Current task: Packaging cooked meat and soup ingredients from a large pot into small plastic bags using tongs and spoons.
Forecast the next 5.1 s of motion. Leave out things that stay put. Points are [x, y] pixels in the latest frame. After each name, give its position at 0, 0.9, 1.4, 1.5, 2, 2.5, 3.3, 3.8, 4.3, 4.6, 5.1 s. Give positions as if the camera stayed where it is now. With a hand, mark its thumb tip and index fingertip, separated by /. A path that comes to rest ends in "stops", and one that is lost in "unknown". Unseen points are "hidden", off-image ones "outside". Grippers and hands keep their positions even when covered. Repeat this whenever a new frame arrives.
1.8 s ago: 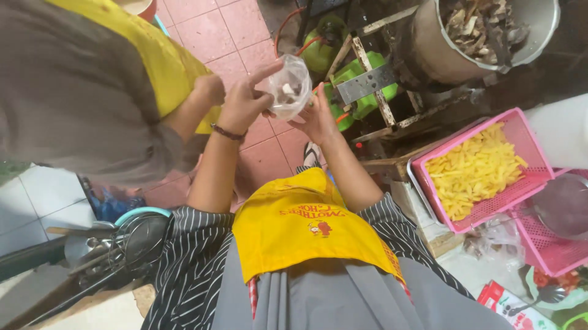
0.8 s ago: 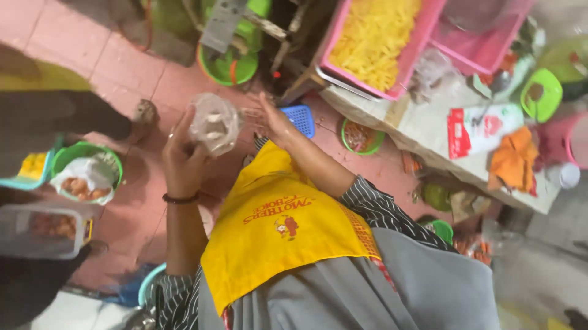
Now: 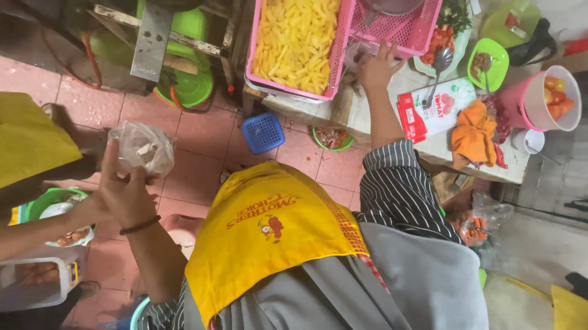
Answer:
small clear plastic bag with a few food pieces: [143, 151] outside outside outside outside outside outside outside outside outside outside
clear plastic bag of meat and yellow pieces: [360, 62] [265, 23] outside outside outside outside outside outside outside outside outside
left hand: [141, 172]/[115, 142] [15, 178]/outside outside outside outside outside outside outside outside outside outside
right hand: [365, 59]/[366, 59] outside outside outside outside outside outside outside outside outside outside

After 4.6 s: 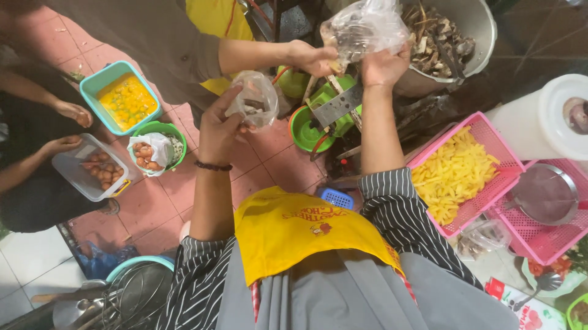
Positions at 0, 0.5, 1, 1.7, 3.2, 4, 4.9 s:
small clear plastic bag with a few food pieces: [254, 99] [250, 105] [279, 124] hidden [433, 301] [509, 318] hidden
clear plastic bag of meat and yellow pieces: [363, 32] [360, 39] [360, 64] [379, 113] [541, 272] [523, 269] [434, 155]
left hand: [240, 117]/[240, 87] [236, 121]/[238, 92] [261, 130]/[268, 109] [325, 132]/[332, 132] [440, 271]/[447, 286] [479, 264]/[476, 270] [397, 159]/[399, 146]
right hand: [404, 38]/[397, 15] [400, 37]/[388, 3] [404, 46]/[402, 44] [423, 114]/[411, 94] [485, 323]/[504, 311] [554, 321]/[548, 319] [469, 158]/[471, 147]

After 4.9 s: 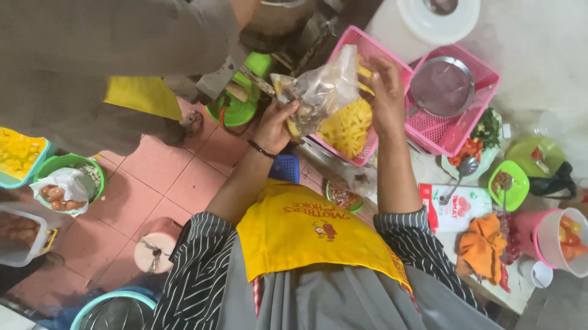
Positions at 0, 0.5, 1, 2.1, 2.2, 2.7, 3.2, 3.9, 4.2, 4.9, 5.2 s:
clear plastic bag of meat and yellow pieces: [317, 93] [306, 78] [307, 75] [264, 112] [255, 119] [216, 142] [199, 144] [232, 135] [239, 136] [265, 136] [335, 133]
clear plastic bag of meat and tomato pieces: [404, 162] [404, 162] [404, 162] [428, 93] [382, 70] [295, 33] [273, 18] [321, 15] [339, 11] [371, 38] [444, 132]
left hand: [296, 104]/[294, 87] [287, 89]/[291, 77] [267, 85]/[285, 72] [212, 92]/[234, 76] [222, 128]/[241, 108] [191, 152]/[199, 123] [176, 163]/[191, 137] [206, 151]/[205, 120] [212, 148]/[231, 122] [235, 126]/[262, 122] [309, 122]/[330, 127]
right hand: [366, 76]/[366, 63] [328, 99]/[333, 79] [412, 183]/[432, 165] [460, 97]/[441, 71] [415, 67]/[391, 48] [328, 28]/[294, 18] [299, 2]/outside [358, 18]/outside [373, 16]/outside [397, 45]/[372, 21] [468, 148]/[449, 116]

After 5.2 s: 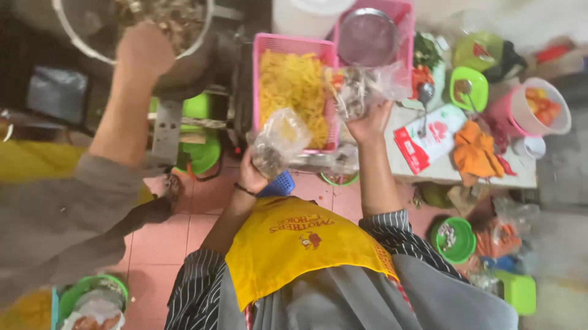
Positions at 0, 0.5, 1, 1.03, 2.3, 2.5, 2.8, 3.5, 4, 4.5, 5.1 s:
small clear plastic bag with a few food pieces: [334, 161] [334, 161] [334, 161] [334, 161] [203, 156] [199, 156] [194, 157] [201, 159] stops
clear plastic bag of meat and yellow pieces: [277, 142] [385, 144] [361, 135] stops
clear plastic bag of meat and tomato pieces: [363, 90] [439, 190] [409, 154] [405, 150] hidden hidden hidden hidden hidden [314, 160] [314, 160]
left hand: [249, 146]/[270, 140] [373, 133]/[381, 137] [405, 140]/[397, 134] [399, 141]/[392, 135] [172, 162]/[181, 163] [167, 162]/[176, 166] [162, 164]/[168, 166] [167, 160]/[177, 164] [195, 178]/[179, 162] [172, 163]/[187, 160] [167, 160]/[178, 162]
right hand: [390, 91]/[358, 74] [462, 196]/[437, 177] [413, 158]/[399, 152] [404, 156]/[393, 154] [201, 139]/[189, 126] [201, 111]/[196, 116] [197, 117]/[193, 121] [215, 118]/[211, 122] [220, 124]/[214, 127] [225, 122]/[220, 125] [225, 121]/[220, 124]

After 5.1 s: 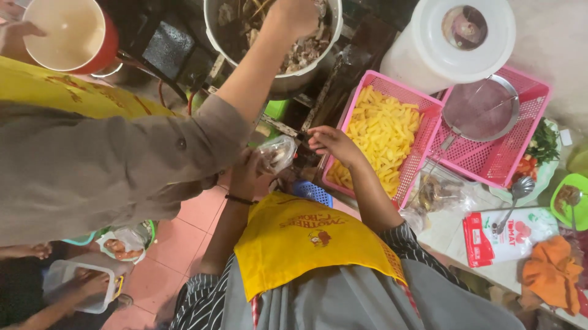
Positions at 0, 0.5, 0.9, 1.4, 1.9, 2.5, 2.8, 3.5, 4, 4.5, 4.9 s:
small clear plastic bag with a few food pieces: [276, 155] [274, 153] [279, 156] [255, 86] [265, 17] [290, 42] [289, 31] [278, 33] [278, 33] [263, 44] [269, 42]
metal tongs: hidden hidden hidden [308, 61] outside [321, 10] [312, 20] [300, 14] [291, 19] [304, 21] [332, 1]
left hand: [257, 152]/[264, 157] [286, 173]/[268, 153] [263, 151]/[268, 154] [233, 71]/[243, 77] outside outside outside outside outside/[273, 5] [240, 11]/[243, 13] [247, 12]/[247, 3]
right hand: [317, 133]/[310, 133] [329, 101]/[318, 102] [317, 85]/[313, 80] [303, 42]/[303, 46] outside [354, 4]/outside [335, 23]/[328, 8] [327, 13]/outside [311, 2]/outside [339, 30]/[336, 14] [356, 16]/outside

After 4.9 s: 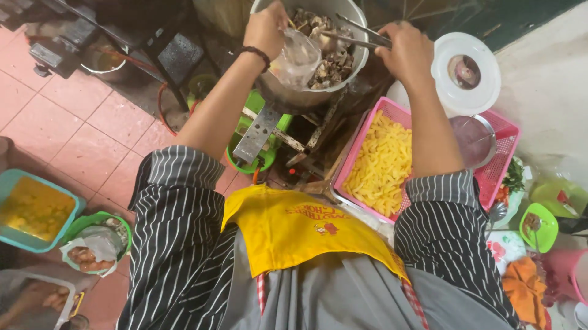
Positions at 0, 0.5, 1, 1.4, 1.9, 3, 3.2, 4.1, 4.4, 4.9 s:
small clear plastic bag with a few food pieces: [296, 60] [313, 63] [308, 61] [300, 63] [283, 63] [246, 44] [255, 43] [242, 52] [230, 53] [234, 55]
metal tongs: [358, 35] [331, 37] [325, 34] [329, 51] [367, 26] [348, 69] [346, 75] [365, 48] [357, 53] [322, 82]
left hand: [282, 31]/[283, 24] [312, 34]/[319, 32] [307, 35]/[317, 33] [294, 30]/[305, 30] [259, 46]/[270, 38] [223, 34]/[229, 16] [229, 36]/[235, 19] [217, 54]/[223, 32] [205, 55]/[211, 32] [212, 55]/[216, 34]
right hand: [378, 50]/[383, 33] [346, 39]/[350, 41] [338, 45]/[339, 43] [352, 46]/[348, 37] [399, 44]/[398, 32] [372, 75]/[372, 69] [370, 81]/[371, 74] [378, 62]/[386, 56] [371, 68]/[379, 56] [339, 92]/[343, 82]

